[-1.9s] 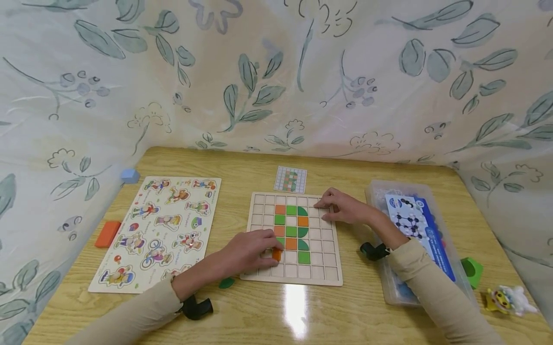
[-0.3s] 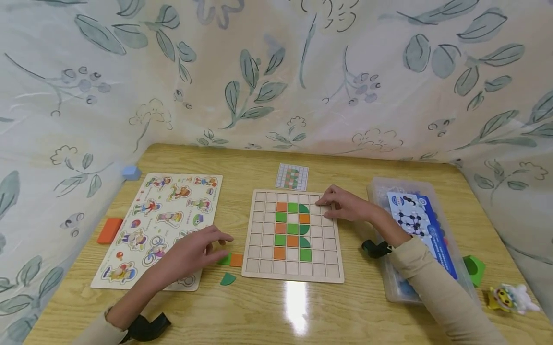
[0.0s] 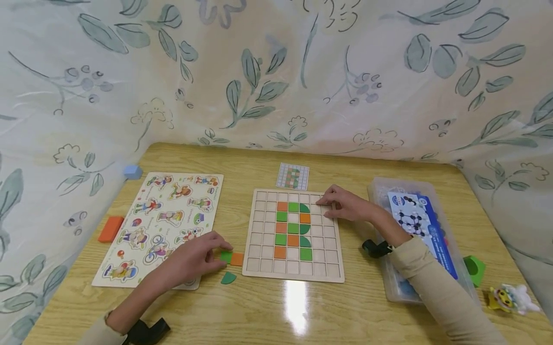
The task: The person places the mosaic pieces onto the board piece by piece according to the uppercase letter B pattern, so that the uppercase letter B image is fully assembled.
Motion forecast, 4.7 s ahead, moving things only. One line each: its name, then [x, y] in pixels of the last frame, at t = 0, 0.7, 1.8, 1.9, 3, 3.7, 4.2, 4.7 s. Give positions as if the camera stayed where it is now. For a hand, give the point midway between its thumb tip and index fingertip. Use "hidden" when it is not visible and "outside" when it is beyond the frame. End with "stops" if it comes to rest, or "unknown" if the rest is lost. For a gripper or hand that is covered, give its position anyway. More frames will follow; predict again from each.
light green square tile: [226, 257] [225, 257] [224, 257] [225, 257] [246, 261] [275, 267] stops
left hand: [229, 260] [232, 262] [231, 261] [231, 261] [254, 265] [283, 272] stops

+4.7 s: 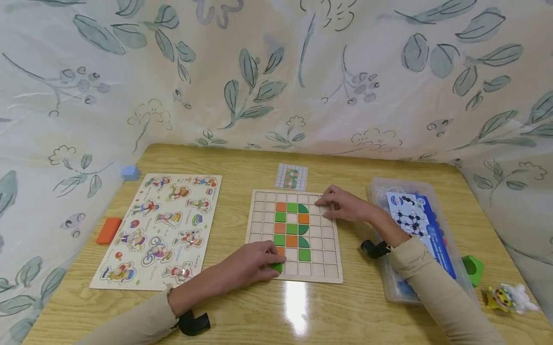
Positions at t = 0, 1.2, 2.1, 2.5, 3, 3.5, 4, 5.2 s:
left hand: [284, 270] [236, 263] [238, 263] [240, 263] [241, 264] [240, 263] [240, 264] [241, 269]

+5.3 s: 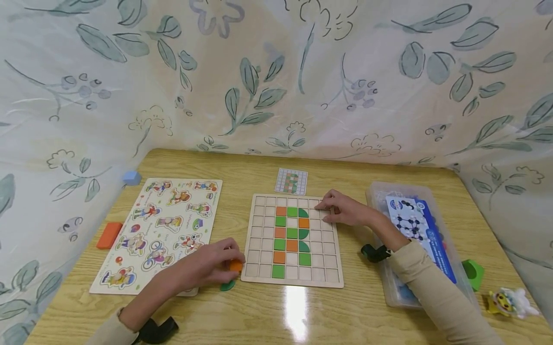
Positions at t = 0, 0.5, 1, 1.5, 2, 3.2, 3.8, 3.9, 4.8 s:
orange square tile: [236, 265] [267, 267] [287, 270] [290, 272] stops
left hand: [243, 271] [273, 272] [294, 275] [297, 276] [298, 277] [282, 275] [233, 278] [232, 280] [231, 290]

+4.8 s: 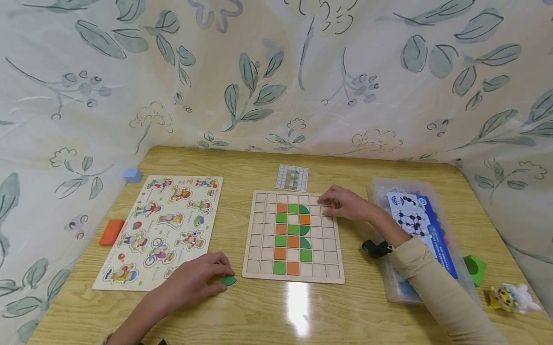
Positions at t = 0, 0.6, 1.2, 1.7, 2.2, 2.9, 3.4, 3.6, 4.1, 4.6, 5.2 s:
dark green quarter-circle tile: [228, 281] [227, 281] [226, 276] [225, 275] [226, 274] [226, 268] [240, 263] [247, 262] [278, 265] [302, 268] [305, 270]
left hand: [232, 286] [229, 286] [234, 280] [231, 281] [232, 280] [232, 273] [248, 267] [254, 267] [285, 268] [309, 271] [313, 272]

